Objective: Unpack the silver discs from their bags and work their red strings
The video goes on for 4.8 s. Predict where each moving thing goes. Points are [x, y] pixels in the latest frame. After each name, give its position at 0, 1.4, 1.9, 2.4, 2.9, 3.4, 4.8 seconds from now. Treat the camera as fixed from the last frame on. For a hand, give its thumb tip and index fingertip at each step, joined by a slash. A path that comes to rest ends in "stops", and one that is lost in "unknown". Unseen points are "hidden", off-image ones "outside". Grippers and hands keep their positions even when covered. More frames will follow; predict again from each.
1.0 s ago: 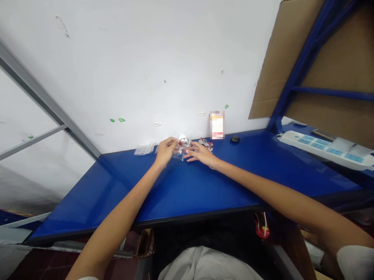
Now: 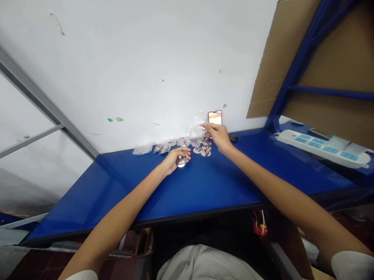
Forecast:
clear plastic bag: [197, 127] [144, 145] hidden hidden hidden hidden hidden
silver disc with red string: [182, 161] [178, 160] [182, 153] [199, 146] [198, 151] stops
silver disc with red string: hidden hidden hidden [181, 154] [183, 152] [184, 152] [212, 134]
left hand: [187, 156]/[190, 151] [182, 152]/[183, 153] [180, 141]/[184, 146] [184, 150]/[184, 147] [186, 155]/[187, 149] [183, 155]/[187, 147] [193, 141]/[193, 140]
right hand: [203, 124]/[200, 127] [143, 139]/[153, 134] [181, 161]/[176, 149] [196, 149]/[195, 149] [199, 153]/[199, 152] [188, 159]/[186, 150] [210, 134]/[211, 139]

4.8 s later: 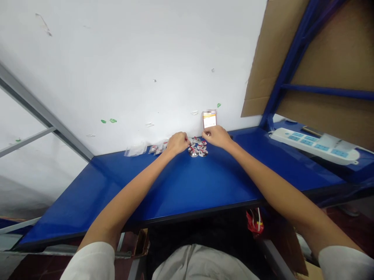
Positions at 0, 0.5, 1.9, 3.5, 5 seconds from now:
silver disc with red string: hidden hidden [179, 144] [185, 151] [196, 138]
right hand: [204, 134]/[206, 138] [204, 134]/[206, 138] [180, 143]/[183, 143] [181, 149]/[179, 148] [193, 139]/[192, 136]

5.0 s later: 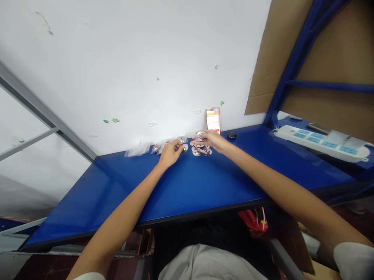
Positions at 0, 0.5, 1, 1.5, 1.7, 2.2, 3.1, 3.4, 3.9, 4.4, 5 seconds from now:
clear plastic bag: hidden hidden hidden hidden hidden hidden [166, 146] [163, 146] [168, 143] [182, 146] [184, 144]
silver disc with red string: [199, 136] [202, 136] [189, 141] [188, 145] [187, 146] [212, 137] [212, 141] hidden hidden hidden hidden
left hand: [184, 146]/[184, 148] [188, 149]/[190, 145] [190, 143]/[189, 145] [191, 146]/[191, 149] [191, 148]/[191, 150] [187, 150]/[188, 148] [164, 144]/[166, 144] [163, 150]/[167, 143] [165, 140]/[170, 140] [184, 149]/[185, 144] [182, 144]/[182, 136]
right hand: [197, 138]/[195, 134] [204, 136]/[199, 135] [191, 142]/[190, 142] [192, 148]/[189, 146] [191, 147]/[190, 146] [215, 138]/[217, 138] [210, 141]/[211, 142] [208, 134]/[209, 135] [201, 138]/[203, 141] [185, 148]/[186, 139] [189, 144]/[186, 144]

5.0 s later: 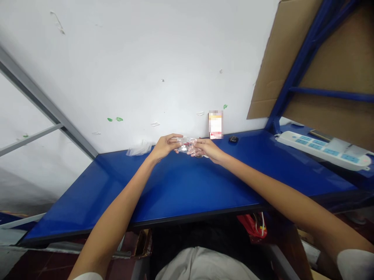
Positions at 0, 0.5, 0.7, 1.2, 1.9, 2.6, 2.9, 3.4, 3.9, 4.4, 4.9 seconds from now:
clear plastic bag: [186, 145] [182, 146] [182, 144] [180, 143] [141, 145] hidden hidden hidden hidden hidden hidden
silver disc with red string: [184, 148] [187, 147] [189, 148] [208, 132] [207, 131] [194, 144] [196, 143] [201, 139] [202, 138] [203, 139] [212, 139]
silver disc with red string: hidden hidden hidden hidden hidden [190, 147] [185, 146] [188, 152] [189, 155] stops
left hand: [184, 145]/[184, 137] [181, 139]/[184, 135] [178, 135]/[180, 133] [171, 138]/[172, 136] [136, 142]/[131, 139] [192, 150]/[194, 146] [186, 145]/[187, 146] [187, 152]/[187, 154] [185, 148]/[186, 148] [184, 149]/[186, 149] [182, 147]/[185, 143]
right hand: [191, 145]/[188, 145] [187, 153]/[185, 153] [187, 151]/[186, 151] [204, 133]/[205, 133] [204, 133]/[205, 134] [190, 144]/[188, 147] [191, 141]/[190, 145] [198, 139]/[198, 141] [203, 133]/[199, 138] [201, 139]/[203, 137] [216, 137]/[212, 137]

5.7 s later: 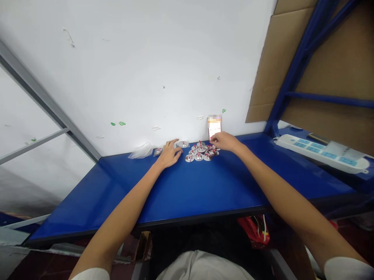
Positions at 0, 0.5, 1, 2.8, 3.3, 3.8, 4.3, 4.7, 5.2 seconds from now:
clear plastic bag: [182, 145] [183, 145] [182, 149] hidden [144, 147] hidden hidden hidden hidden
silver disc with red string: hidden hidden [182, 147] [190, 154] [191, 154] [191, 151] [197, 147] [200, 140] [198, 145]
right hand: [213, 143]/[211, 143] [207, 141]/[206, 143] [202, 144]/[202, 147] [190, 155]/[188, 147] [189, 155]/[188, 147] [188, 153]/[186, 146] [192, 149]/[192, 142] [197, 145]/[197, 135] [195, 148]/[195, 141]

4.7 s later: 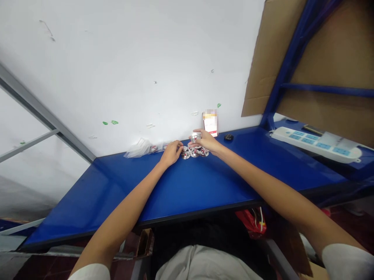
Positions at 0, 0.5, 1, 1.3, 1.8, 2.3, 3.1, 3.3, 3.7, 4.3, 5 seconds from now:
clear plastic bag: hidden hidden hidden hidden hidden hidden [166, 147] [167, 147] [168, 146] [184, 146] [190, 143]
silver disc with red string: [196, 136] [194, 141] [186, 145] [186, 145] [186, 145] [198, 141] hidden hidden hidden hidden hidden
left hand: [182, 147]/[183, 146] [180, 145]/[182, 144] [182, 142]/[183, 143] [185, 146]/[187, 143] [184, 143]/[183, 145] [183, 141]/[184, 141] [164, 151]/[167, 146] [167, 151]/[169, 149] [165, 138]/[166, 142] [179, 141]/[187, 147] [188, 152]/[194, 152]
right hand: [193, 142]/[193, 132] [192, 145]/[191, 137] [188, 147]/[185, 142] [187, 145]/[187, 145] [190, 145]/[186, 146] [202, 136]/[195, 138] [201, 140]/[194, 144] [199, 142]/[193, 145] [191, 145]/[186, 143] [188, 138]/[187, 141] [190, 132]/[188, 132]

